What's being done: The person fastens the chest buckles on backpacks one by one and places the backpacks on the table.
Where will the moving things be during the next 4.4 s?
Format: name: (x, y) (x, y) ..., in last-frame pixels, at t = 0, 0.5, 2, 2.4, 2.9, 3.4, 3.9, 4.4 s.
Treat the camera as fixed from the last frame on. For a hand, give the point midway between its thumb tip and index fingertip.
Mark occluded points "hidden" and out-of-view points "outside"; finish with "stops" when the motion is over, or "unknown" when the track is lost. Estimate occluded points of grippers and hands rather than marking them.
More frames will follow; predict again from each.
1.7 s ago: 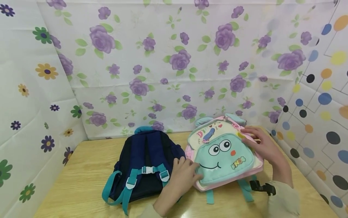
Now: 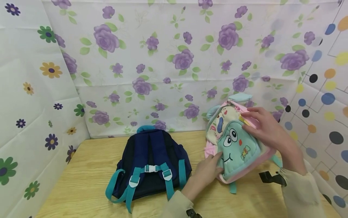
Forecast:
pink and mint cartoon backpack: (238, 143) (240, 139) (229, 141) (227, 141) (224, 143) (217, 145) (212, 146) (207, 147)
left hand: (220, 159) (226, 153) (212, 150) (207, 147) (200, 142) (194, 139) (188, 135) (182, 132)
right hand: (238, 121) (231, 119) (218, 118) (215, 118) (211, 121) (202, 125) (193, 128) (186, 131)

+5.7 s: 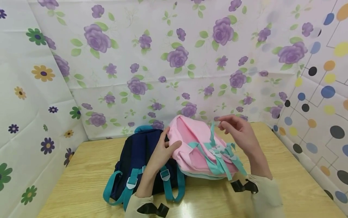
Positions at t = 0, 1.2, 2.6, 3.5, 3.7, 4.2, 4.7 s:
pink and mint cartoon backpack: (202, 148) (217, 153) (224, 155) stops
left hand: (173, 133) (186, 145) (199, 150) (221, 148) (225, 151) (226, 154) (227, 154)
right hand: (217, 122) (223, 131) (225, 139) (233, 147) (234, 150) (234, 158) (235, 158)

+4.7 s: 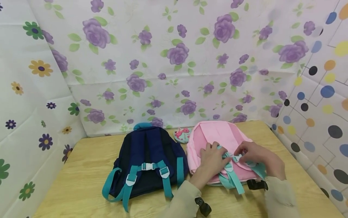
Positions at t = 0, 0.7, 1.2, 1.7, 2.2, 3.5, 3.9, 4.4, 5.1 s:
left hand: (226, 153) (221, 153) (214, 152) (212, 157) (213, 157) (213, 153) (212, 152) (212, 151) (214, 153)
right hand: (234, 157) (233, 156) (229, 152) (228, 156) (222, 158) (220, 149) (219, 148) (220, 150) (219, 151)

